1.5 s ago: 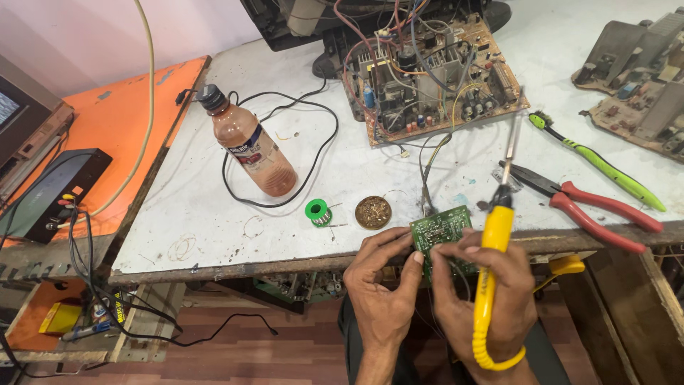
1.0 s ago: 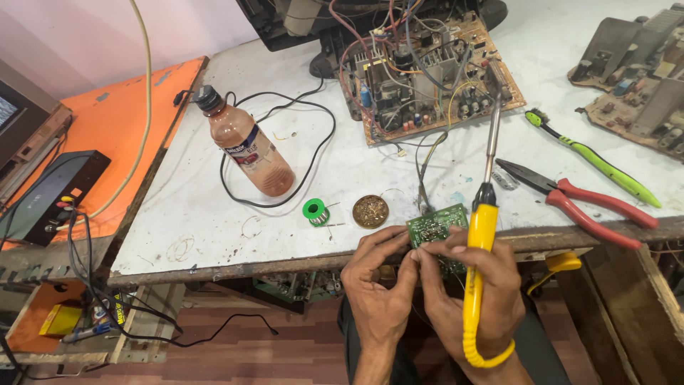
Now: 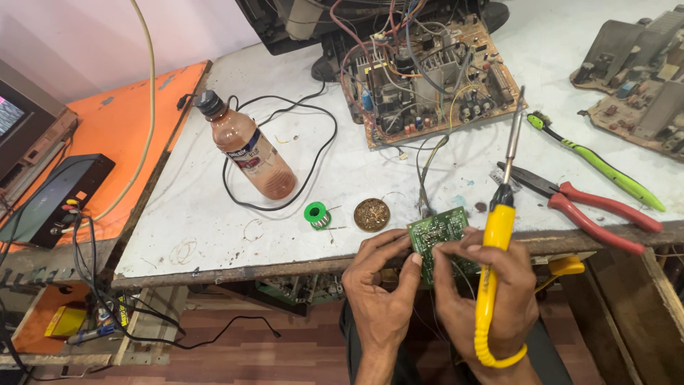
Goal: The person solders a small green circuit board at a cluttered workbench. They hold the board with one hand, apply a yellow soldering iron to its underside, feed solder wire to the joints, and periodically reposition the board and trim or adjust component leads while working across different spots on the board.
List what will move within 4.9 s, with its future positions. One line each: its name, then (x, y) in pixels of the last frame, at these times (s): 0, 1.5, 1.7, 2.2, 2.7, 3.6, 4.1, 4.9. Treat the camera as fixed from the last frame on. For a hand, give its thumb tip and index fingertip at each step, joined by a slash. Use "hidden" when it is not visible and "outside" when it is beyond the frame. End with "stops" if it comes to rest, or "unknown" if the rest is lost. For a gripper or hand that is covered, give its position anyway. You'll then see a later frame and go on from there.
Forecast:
small green circuit board: (440, 238) (434, 249) (426, 247) (430, 248) stops
yellow soldering iron: (499, 227) (584, 269) (593, 276) (592, 276) (594, 278) (594, 280) (598, 280) (594, 276)
thin silver wire piece: (465, 279) (520, 318) (525, 325) (523, 320) stops
left hand: (416, 257)/(411, 237) (411, 257)/(401, 230) (403, 253)/(396, 225) (407, 258)/(398, 230) stops
right hand: (433, 248)/(478, 246) (490, 289)/(575, 291) (498, 290)/(586, 289) (497, 290)/(587, 291) (500, 292)/(589, 297) (500, 295)/(587, 301) (500, 296)/(586, 303) (501, 291)/(581, 299)

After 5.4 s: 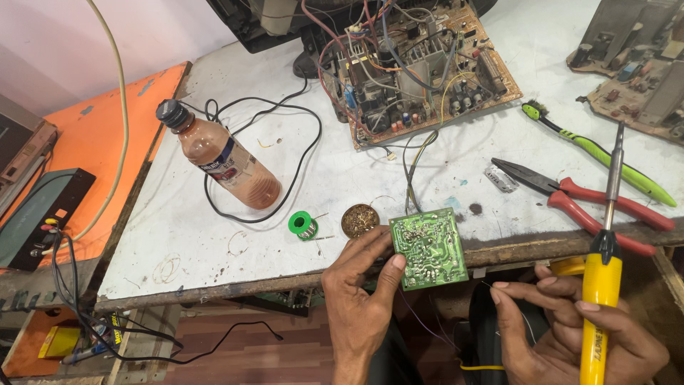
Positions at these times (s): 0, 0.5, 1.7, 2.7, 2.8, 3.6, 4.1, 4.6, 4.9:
yellow soldering iron: (603, 275) (605, 277) (595, 275) (584, 286) (577, 287) (562, 283) (572, 279) (563, 280) (584, 279)
thin silver wire piece: (528, 324) (530, 326) (524, 323) (509, 335) (501, 335) (447, 332) (446, 326) (443, 323) (429, 299)
left hand: (403, 258)/(393, 236) (401, 259)/(393, 236) (400, 259)/(395, 237) (396, 314)/(389, 288) (454, 333)/(441, 301) (439, 336)/(432, 320) (445, 329)/(440, 321) (445, 329)/(437, 317) (416, 299)/(413, 286)
right hand: (505, 292)/(589, 294) (509, 294)/(593, 296) (501, 292)/(585, 300) (558, 299)/(510, 278) (574, 309)/(514, 289) (567, 324)/(517, 307) (548, 326)/(537, 306) (574, 310)/(518, 296) (506, 328)/(575, 316)

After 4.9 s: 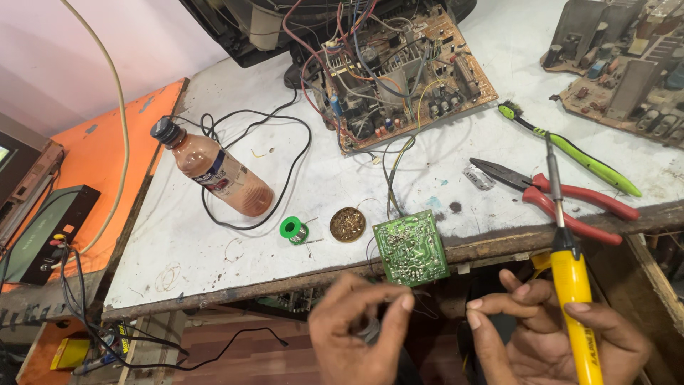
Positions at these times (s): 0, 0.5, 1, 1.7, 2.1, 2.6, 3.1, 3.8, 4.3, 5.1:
yellow soldering iron: (569, 271) (565, 283) (528, 307) (415, 310) (417, 307) (586, 342) (565, 340) hidden hidden hidden
thin silver wire piece: (419, 296) hidden hidden (283, 263) (283, 264) (321, 259) (368, 252) stops
left hand: (406, 297)/(403, 285) (378, 257)/(379, 247) (286, 247)/(286, 247) (296, 245)/(294, 246) (297, 247)/(296, 246) (362, 262)/(361, 257) (386, 250)/(389, 242) stops
right hand: (496, 322)/(561, 307) (573, 333)/(559, 282) (597, 351)/(549, 305) (433, 319)/(427, 295) (441, 320)/(434, 298) (602, 334)/(555, 335) (589, 327)/(544, 346) unknown

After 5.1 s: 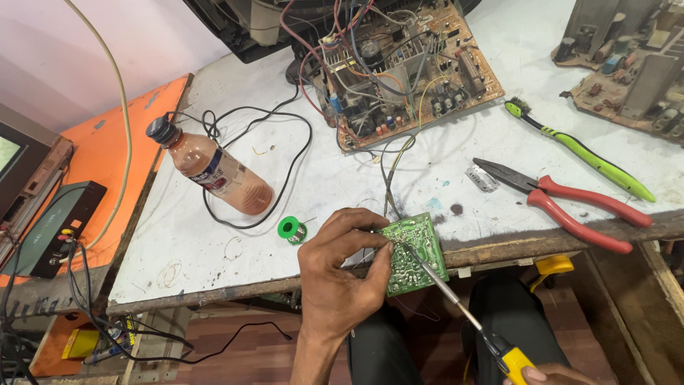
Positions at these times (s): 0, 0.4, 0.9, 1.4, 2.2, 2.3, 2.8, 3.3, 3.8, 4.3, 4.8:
yellow soldering iron: hidden hidden hidden hidden hidden hidden hidden hidden hidden (530, 250) (477, 198)
thin silver wire piece: (364, 253) (365, 253) (366, 254) (366, 253) (365, 254) (365, 255) (365, 254) (364, 255) (366, 254) (388, 296) (411, 338)
left hand: (387, 247)/(387, 241) (388, 247)/(388, 241) (387, 247)/(389, 242) (388, 248)/(388, 242) (390, 245)/(390, 237) (390, 244)/(390, 236) (390, 244)/(390, 235) (390, 244)/(390, 235) (390, 242)/(389, 235) (387, 250)/(373, 217) (395, 264)/(374, 222)

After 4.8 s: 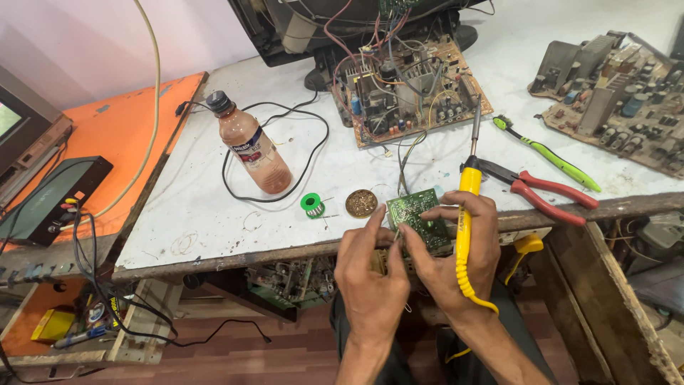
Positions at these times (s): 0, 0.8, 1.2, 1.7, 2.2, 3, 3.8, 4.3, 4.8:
small green circuit board: (418, 222) (421, 223) (426, 224) (427, 224) stops
yellow soldering iron: (469, 187) (471, 172) (476, 167) (479, 173) (474, 186) (483, 187) (492, 184) (496, 187) (480, 192)
thin silver wire piece: (407, 307) hidden hidden hidden hidden hidden (430, 288) (433, 291) (445, 246)
left hand: (395, 245)/(381, 205) (415, 261)/(383, 213) (425, 261)/(398, 191) (425, 264)/(397, 187) (429, 260)/(404, 188) (427, 261)/(408, 190) stops
right hand: (407, 227)/(449, 196) (421, 220)/(451, 182) (433, 214)/(454, 183) (436, 216)/(456, 190) (431, 222)/(457, 196) (431, 222)/(465, 200) (428, 221)/(471, 200) (431, 222)/(473, 201) (426, 223)/(464, 205)

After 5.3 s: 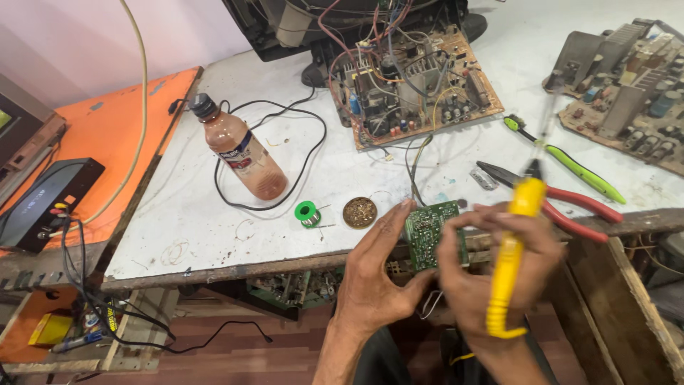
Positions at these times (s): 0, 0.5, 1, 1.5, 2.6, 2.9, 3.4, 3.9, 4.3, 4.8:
yellow soldering iron: (527, 199) (566, 263) (548, 287) (552, 282) (557, 254) (570, 232) (590, 270) (498, 252) (434, 212) (435, 209)
thin silver wire piece: (431, 304) (440, 304) (448, 305) (439, 313) (433, 286) (394, 292) (392, 270) (357, 276) (298, 335) (303, 301)
left hand: (430, 275)/(407, 200) (416, 282)/(393, 247) (451, 319)/(451, 305) (436, 318)/(434, 302) (427, 291)/(420, 283) (411, 277)/(406, 269) (408, 251)/(402, 243) (367, 259)/(361, 257) (346, 245)/(340, 237) (354, 217)/(349, 211)
right hand: (442, 233)/(502, 222) (472, 292)/(559, 285) (544, 311)/(504, 299) (546, 303)/(495, 288) (458, 291)/(543, 276) (471, 266)/(558, 257) (635, 313)/(623, 273) (543, 253)/(524, 235) (441, 210)/(435, 200) (445, 205)/(439, 197)

